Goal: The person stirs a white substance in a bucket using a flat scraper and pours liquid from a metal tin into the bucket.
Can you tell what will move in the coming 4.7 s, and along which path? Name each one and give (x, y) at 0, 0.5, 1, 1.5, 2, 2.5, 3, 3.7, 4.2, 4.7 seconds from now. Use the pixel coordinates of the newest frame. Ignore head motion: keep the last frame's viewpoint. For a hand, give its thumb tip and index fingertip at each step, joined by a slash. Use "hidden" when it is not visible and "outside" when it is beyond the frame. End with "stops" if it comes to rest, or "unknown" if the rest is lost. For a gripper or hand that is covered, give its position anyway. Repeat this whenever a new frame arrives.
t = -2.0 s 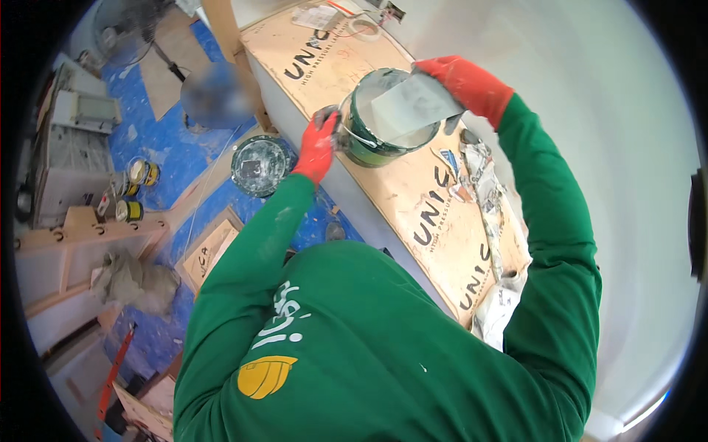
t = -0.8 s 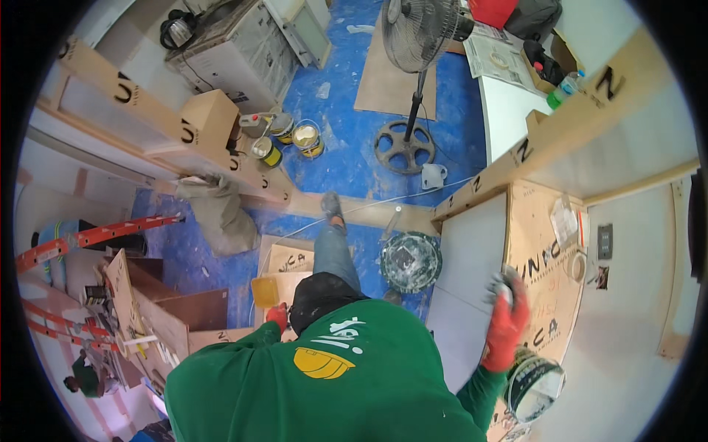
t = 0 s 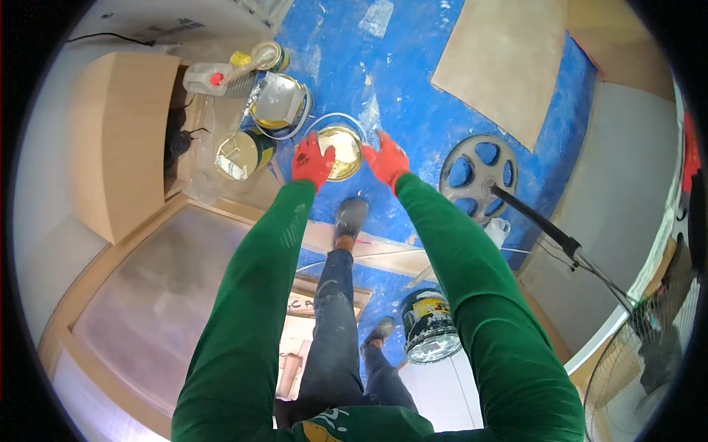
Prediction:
yellow metal tin with white handle: (337, 151) (342, 157) (338, 156) (437, 290) outside outside outside stops
round gold tin lid: (337, 152) (344, 161) (344, 199) (334, 247) (505, 403) hidden hidden outside outside outside
left hand: (332, 150)/(310, 133) (336, 152)/(317, 143) (335, 184)/(326, 184) (314, 260)/(316, 256) (472, 415)/(478, 407) outside outside outside outside outside
right hand: (362, 147)/(380, 134) (362, 154)/(373, 149) (342, 175)/(350, 165) (428, 322)/(441, 304) outside outside outside outside stops

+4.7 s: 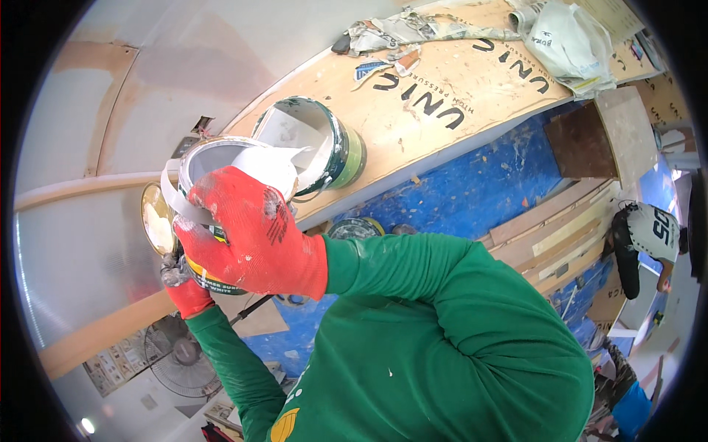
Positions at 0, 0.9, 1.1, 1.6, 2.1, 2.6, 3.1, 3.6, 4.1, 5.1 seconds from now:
yellow metal tin with white handle: (229, 208) (223, 211) (222, 214) (200, 183) (225, 353) (298, 369) (333, 365) stops
round gold tin lid: (158, 219) (147, 211) (151, 212) (208, 234) (259, 250) (344, 361) (358, 368) (350, 350) (330, 368) (330, 368)
left hand: (188, 254)/(181, 246) (173, 248)/(168, 239) (178, 249)/(174, 241) (198, 226)/(200, 217) (266, 284)/(268, 275) (354, 366)/(357, 365) (368, 371)/(368, 368) (361, 352)/(366, 353) (345, 380)/(337, 368) (300, 314)/(293, 301)
right hand: (189, 243)/(196, 197) (191, 230)/(199, 198) (187, 235)/(195, 202) (143, 261)/(135, 235) (209, 327)/(206, 320) (305, 364)/(302, 355) (339, 364)/(338, 356) (324, 336)/(323, 327) (328, 326)/(340, 327) (333, 283)/(334, 271)

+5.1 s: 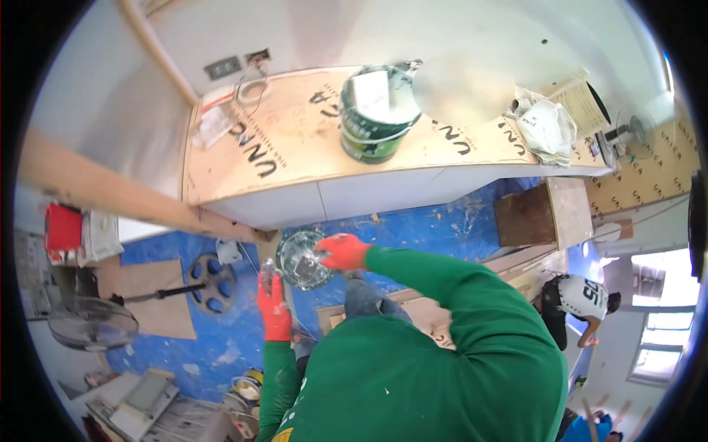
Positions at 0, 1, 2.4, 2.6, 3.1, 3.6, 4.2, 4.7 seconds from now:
flat metal scraper: (371, 94) (382, 112) (392, 114) (386, 103) (389, 116) (385, 119) (380, 114) (389, 117)
left hand: (275, 284)/(271, 267) (243, 261)/(243, 247) (389, 129)/(345, 91) unknown
right hand: (319, 261)/(320, 252) (368, 109)/(383, 98) (382, 99)/(383, 93) (380, 81)/(383, 76) (365, 95)/(371, 84) (368, 109)/(376, 99) (361, 99)/(367, 85) (369, 106)/(382, 96)

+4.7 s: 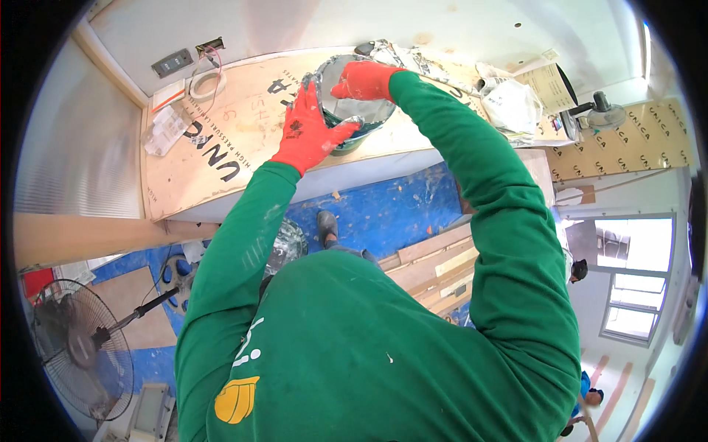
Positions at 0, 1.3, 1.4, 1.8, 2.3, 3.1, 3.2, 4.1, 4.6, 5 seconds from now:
flat metal scraper: (356, 106) (339, 102) (335, 97) (346, 105) (357, 101) (351, 97) (355, 100) (375, 67) (355, 101) (361, 101)
right hand: (335, 96)/(348, 83) (339, 110)/(341, 96) (336, 108)/(338, 92) (327, 91)/(330, 74) (340, 93)/(343, 86) (325, 77)/(331, 62) (330, 84)/(333, 68) (383, 36)/(380, 29) (328, 87)/(331, 72) (345, 93)/(342, 82)

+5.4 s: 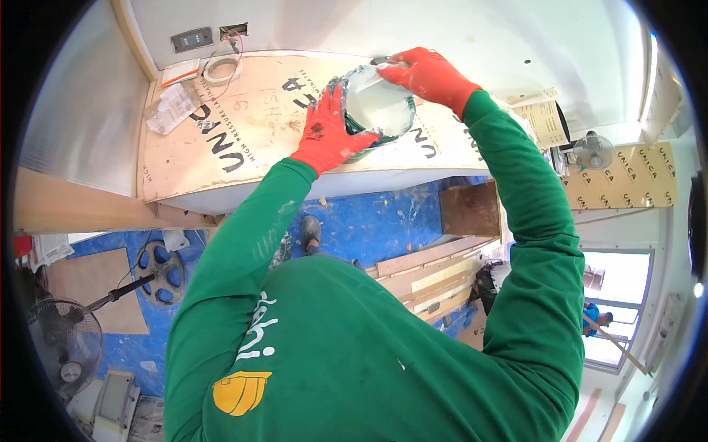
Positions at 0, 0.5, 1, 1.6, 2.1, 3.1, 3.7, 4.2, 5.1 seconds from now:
flat metal scraper: (379, 93) (375, 110) (387, 92) (371, 111) (402, 96) (371, 105) (370, 104) (366, 112) (372, 106)
right hand: (381, 72)/(388, 66) (358, 94)/(360, 80) (394, 63)/(398, 64) (352, 94)/(358, 82) (413, 61)/(398, 61) (355, 79)/(363, 72) (375, 105)/(379, 93) (353, 96)/(356, 86) (357, 84)/(368, 71)

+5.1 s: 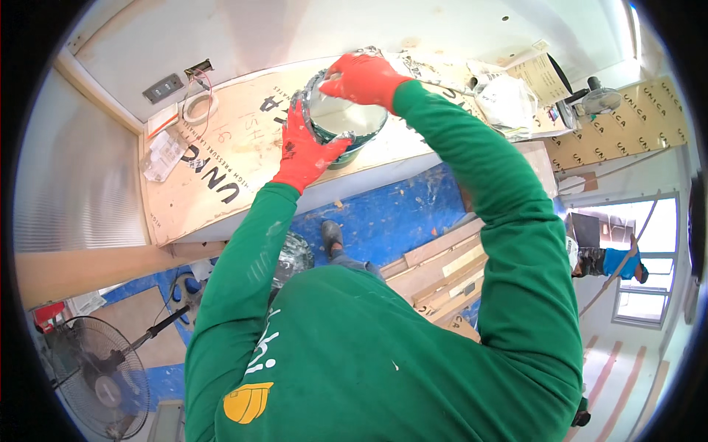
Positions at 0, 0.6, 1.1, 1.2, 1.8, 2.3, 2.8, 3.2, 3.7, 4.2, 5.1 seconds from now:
flat metal scraper: (345, 107) (352, 110) (368, 85) (360, 86) (348, 110) (359, 93) (341, 119) (340, 116) (342, 112) (359, 113) (387, 74)
right hand: (322, 90)/(333, 73) (346, 99)/(328, 96) (375, 52)/(361, 49) (364, 55)/(357, 55) (324, 99)/(330, 83) (355, 68)/(342, 62) (315, 108)/(323, 93) (346, 129)/(345, 114) (327, 107)/(327, 90) (342, 106)/(339, 101) (390, 26)/(400, 33)

